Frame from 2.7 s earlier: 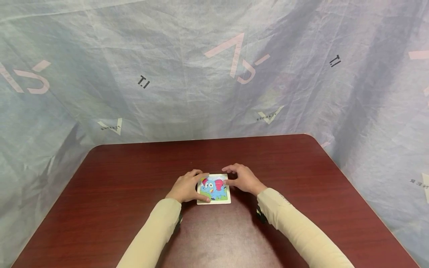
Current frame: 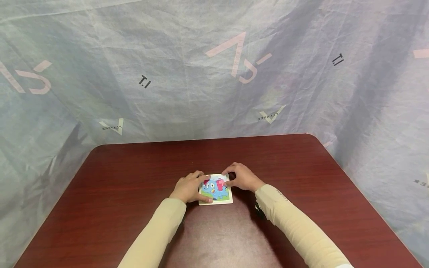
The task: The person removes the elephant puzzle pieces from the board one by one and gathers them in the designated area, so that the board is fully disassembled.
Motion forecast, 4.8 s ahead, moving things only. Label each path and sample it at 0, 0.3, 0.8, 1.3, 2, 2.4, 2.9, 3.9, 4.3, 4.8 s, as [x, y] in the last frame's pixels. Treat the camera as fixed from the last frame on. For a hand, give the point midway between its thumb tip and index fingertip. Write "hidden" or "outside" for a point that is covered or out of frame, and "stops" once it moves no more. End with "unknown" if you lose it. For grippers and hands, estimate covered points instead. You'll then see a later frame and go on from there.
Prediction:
white and pink corner puzzle piece: [223, 179] [223, 179] [223, 179] [223, 178] [231, 173] [237, 171] [239, 174] [239, 173] [239, 173] hidden
right hand: [226, 181] [227, 181] [227, 181] [227, 179] [234, 174] [240, 172] [244, 174] [243, 172] [238, 174] [229, 179]

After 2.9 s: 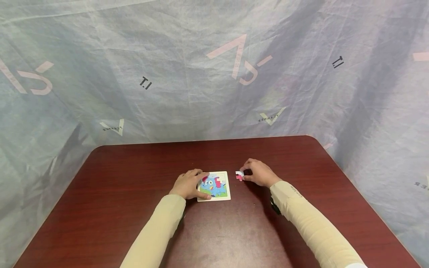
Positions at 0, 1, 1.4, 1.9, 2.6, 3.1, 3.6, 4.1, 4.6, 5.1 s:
right hand: [244, 175] [243, 173] [238, 175] [229, 180] [226, 185] stops

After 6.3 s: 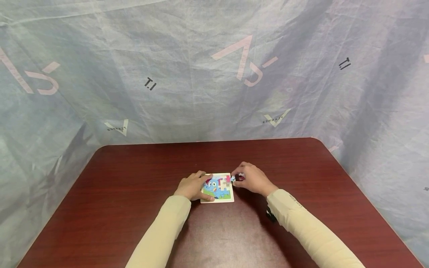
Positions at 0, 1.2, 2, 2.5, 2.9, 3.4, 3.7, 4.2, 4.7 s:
pink and blue edge puzzle piece: [231, 179] [254, 173] [256, 176] stops
right hand: [235, 180] [260, 174] [261, 176] [261, 175] [254, 177] [244, 183] [238, 186] [230, 191] [229, 193]

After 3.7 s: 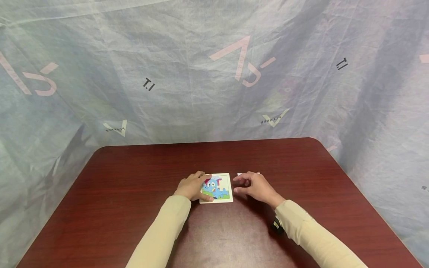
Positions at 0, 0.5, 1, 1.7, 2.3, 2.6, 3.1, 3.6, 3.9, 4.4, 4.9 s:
blue and green corner puzzle piece: [225, 194] [225, 194] [224, 194] [224, 193] [225, 193] [224, 193] [224, 194] [224, 197] [224, 197] [226, 195] [237, 188]
right hand: [237, 186] [229, 191] [227, 193] [227, 193] [228, 192] [228, 192] [228, 196] [227, 200] [228, 199] [231, 197] [241, 190]

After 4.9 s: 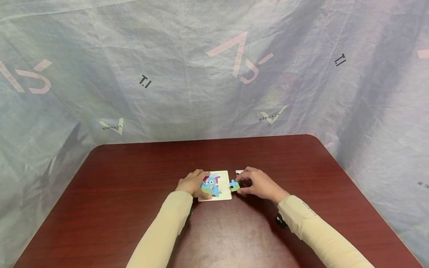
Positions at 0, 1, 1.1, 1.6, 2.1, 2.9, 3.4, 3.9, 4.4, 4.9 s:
blue and green corner puzzle piece: [235, 185] [259, 175] [260, 174] [267, 171] stops
right hand: [239, 188] [264, 177] [265, 177] [271, 173] [272, 173] [269, 171] [256, 172] [244, 175] [234, 178] [224, 181]

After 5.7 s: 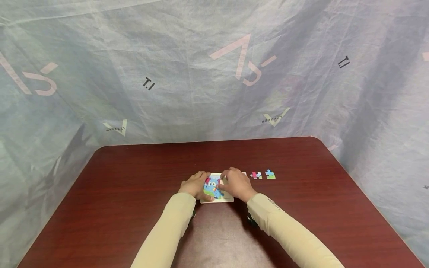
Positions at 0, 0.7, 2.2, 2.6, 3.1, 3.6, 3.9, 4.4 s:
pale blue and white puzzle piece: [216, 179] [216, 178] [216, 177] [217, 175] [219, 175] [218, 175] [218, 175] [222, 170]
right hand: [221, 183] [222, 183] [223, 181] [223, 177] [223, 176] [222, 178] [222, 178] [227, 172]

